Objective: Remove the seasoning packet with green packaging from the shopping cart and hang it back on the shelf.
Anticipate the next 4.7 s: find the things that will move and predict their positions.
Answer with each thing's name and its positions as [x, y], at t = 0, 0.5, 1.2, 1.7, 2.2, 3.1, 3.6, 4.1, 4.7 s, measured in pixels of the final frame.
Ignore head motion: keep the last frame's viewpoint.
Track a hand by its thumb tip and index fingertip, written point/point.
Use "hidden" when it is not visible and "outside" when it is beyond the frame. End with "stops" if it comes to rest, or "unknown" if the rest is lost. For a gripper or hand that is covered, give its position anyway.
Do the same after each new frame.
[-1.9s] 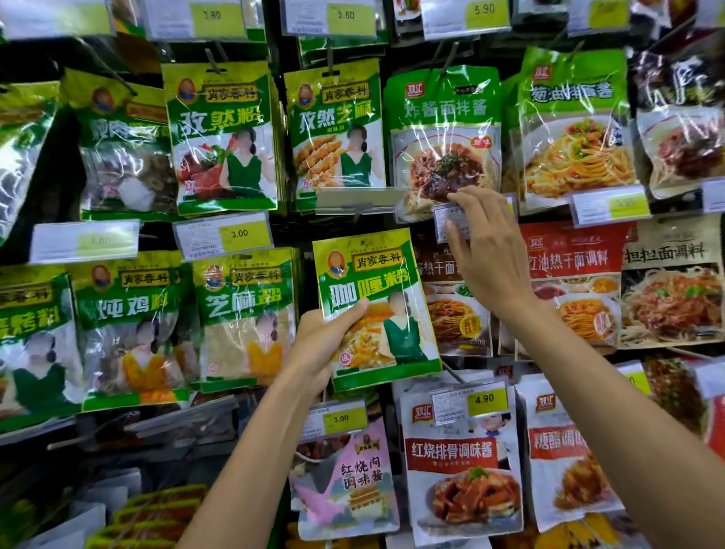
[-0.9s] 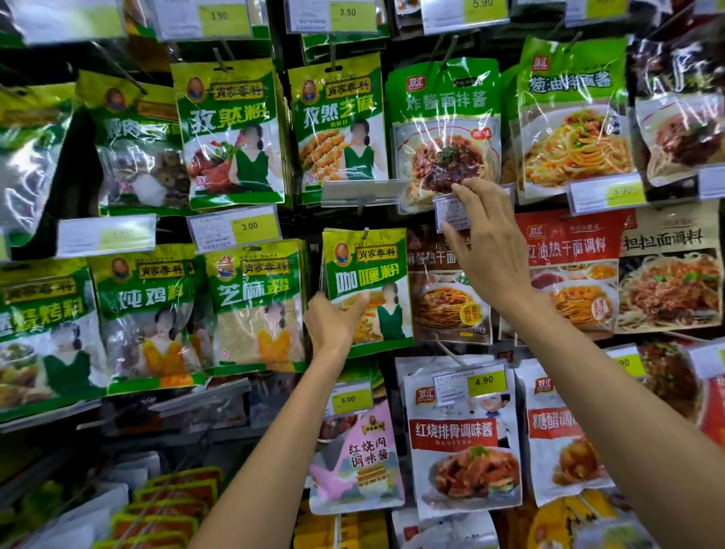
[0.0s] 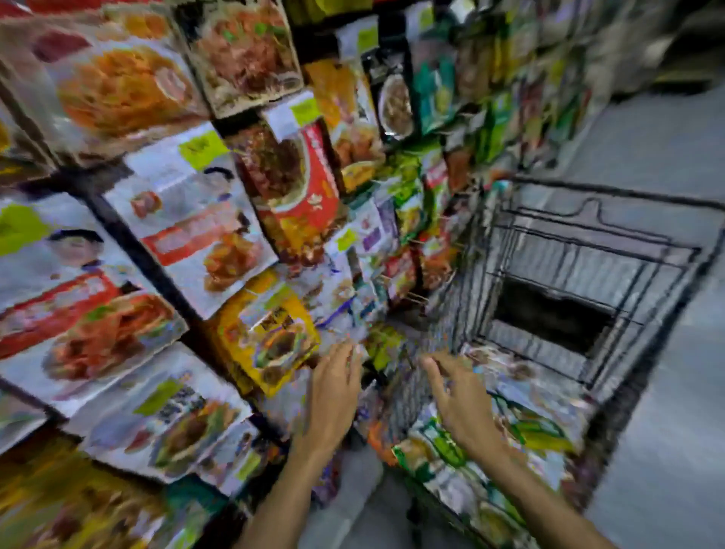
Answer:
green curry powder packet: [428, 451] [428, 451] [437, 454] [466, 426] [446, 409] [438, 412] [442, 400] [409, 302] outside
green curry powder packet: hidden [511, 491] [511, 491] [511, 491] [511, 491] [480, 474] [509, 454] [492, 334] [228, 137]
left hand: [355, 352]/[358, 354] [399, 376]/[390, 363] [398, 388]/[399, 390] [408, 378]/[407, 365] [450, 412]/[447, 406] [442, 409]/[427, 407] [448, 394]/[432, 395] [414, 304]/[410, 297] outside
right hand: [425, 361]/[418, 371] [484, 458]/[478, 472] [436, 472]/[441, 482] [478, 451]/[476, 449] [505, 477]/[505, 485] [490, 481]/[499, 498] [517, 463]/[514, 469] [488, 340]/[495, 342] [243, 144]/[274, 168]

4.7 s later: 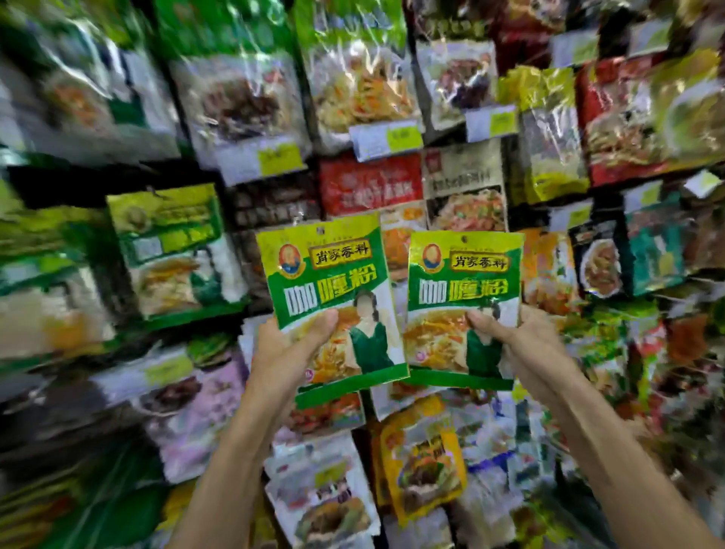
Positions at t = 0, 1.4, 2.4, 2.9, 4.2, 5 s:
green curry powder packet: [332, 309] [181, 264] hidden hidden hidden hidden
green curry powder packet: [462, 310] [303, 274] [174, 256] [191, 259] hidden hidden
left hand: [341, 314]/[336, 291] [181, 260]/[165, 278] outside outside outside outside
right hand: [466, 310]/[485, 332] [304, 275]/[309, 274] [177, 246]/[181, 254] [190, 250]/[207, 252] outside outside

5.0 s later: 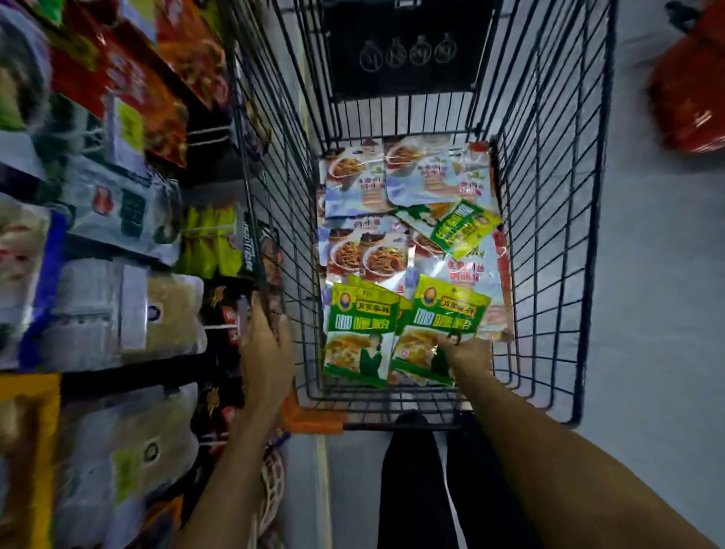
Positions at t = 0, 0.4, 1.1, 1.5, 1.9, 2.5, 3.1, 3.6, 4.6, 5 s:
green curry powder packet: [438, 329] [444, 315] [250, 292] [214, 295] [217, 306] [149, 336] hidden hidden hidden hidden
green curry powder packet: [360, 334] [360, 334] [360, 334] [360, 333] [352, 336] [359, 270] hidden hidden hidden hidden
left hand: [281, 317]/[260, 304] [276, 318]/[271, 306] [243, 301]/[239, 290] [209, 305]/[207, 297] [210, 318]/[206, 309] [145, 347]/[122, 327] unknown
right hand: [436, 336]/[465, 344] [468, 321]/[473, 325] [358, 292]/[353, 299] [368, 339]/[387, 333] [358, 346]/[368, 341] [370, 275]/[373, 284] unknown

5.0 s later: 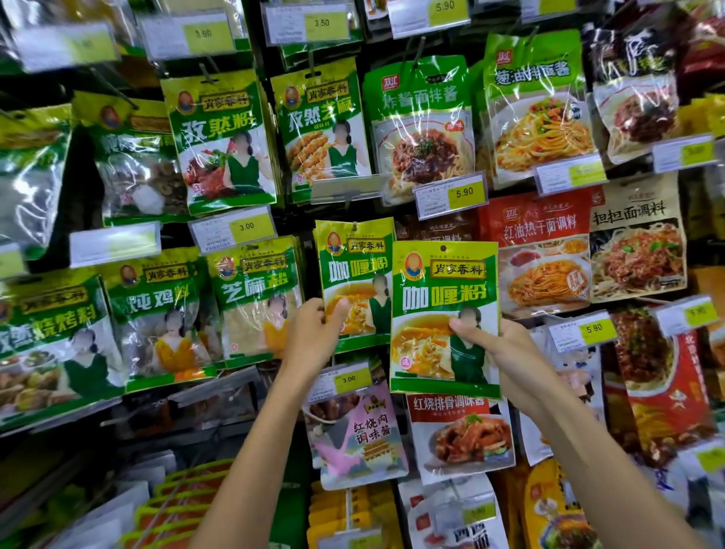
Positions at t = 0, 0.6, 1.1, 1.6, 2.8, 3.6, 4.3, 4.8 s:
green curry powder packet: [445, 318] [373, 284] [370, 282] [368, 283] [362, 278] [365, 279] hidden hidden
left hand: [350, 297]/[341, 318] [250, 212]/[229, 189] [256, 227]/[236, 207] [255, 229]/[238, 206] [255, 229]/[239, 207] [386, 325]/[380, 311] outside outside
right hand: [450, 321]/[445, 324] [383, 271]/[387, 287] [382, 273]/[387, 289] [377, 279]/[383, 290] [376, 270]/[393, 285] [503, 339]/[495, 355] outside outside

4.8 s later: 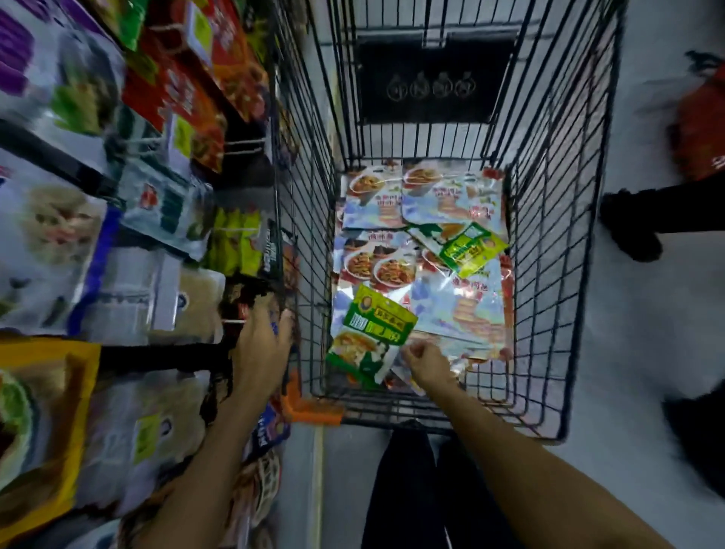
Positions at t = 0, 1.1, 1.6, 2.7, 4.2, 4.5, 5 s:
green curry powder packet: [372, 335] [647, 190] [645, 186] [617, 192] hidden hidden hidden
green curry powder packet: [459, 246] [467, 248] [458, 260] [385, 229] hidden hidden hidden
left hand: [285, 313]/[271, 299] [449, 229]/[457, 222] [453, 247]/[492, 231] [388, 203]/[396, 233] unknown
right hand: [401, 348]/[406, 366] [654, 211]/[646, 204] [660, 204]/[639, 204] [632, 211]/[608, 206] unknown

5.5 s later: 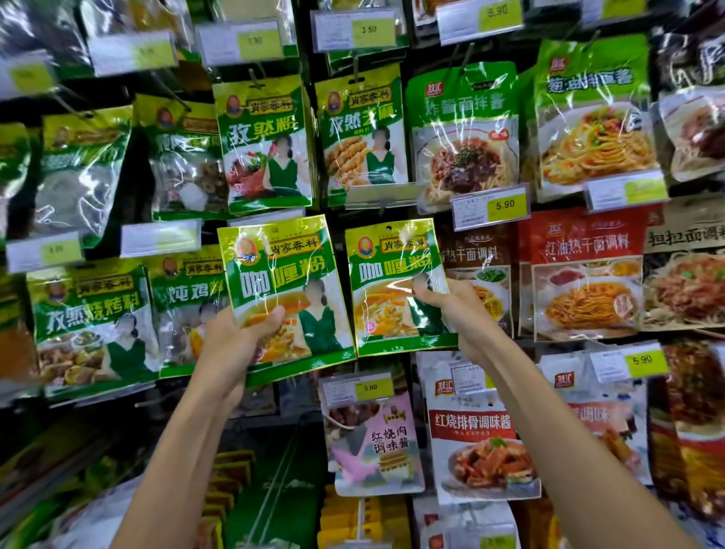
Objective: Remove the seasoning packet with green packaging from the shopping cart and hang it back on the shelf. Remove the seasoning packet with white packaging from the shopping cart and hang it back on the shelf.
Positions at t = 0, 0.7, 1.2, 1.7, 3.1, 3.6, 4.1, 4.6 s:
green curry powder packet: [401, 286] [421, 282] hidden hidden hidden hidden hidden hidden
green curry powder packet: [287, 299] [359, 296] [402, 291] [395, 294] hidden hidden hidden hidden
left hand: [288, 311]/[277, 304] [355, 307]/[347, 306] [384, 268]/[376, 292] [375, 274]/[364, 297] outside outside outside outside
right hand: [411, 280]/[405, 286] [455, 290]/[457, 287] [469, 203]/[475, 186] [468, 207]/[472, 190] outside unknown

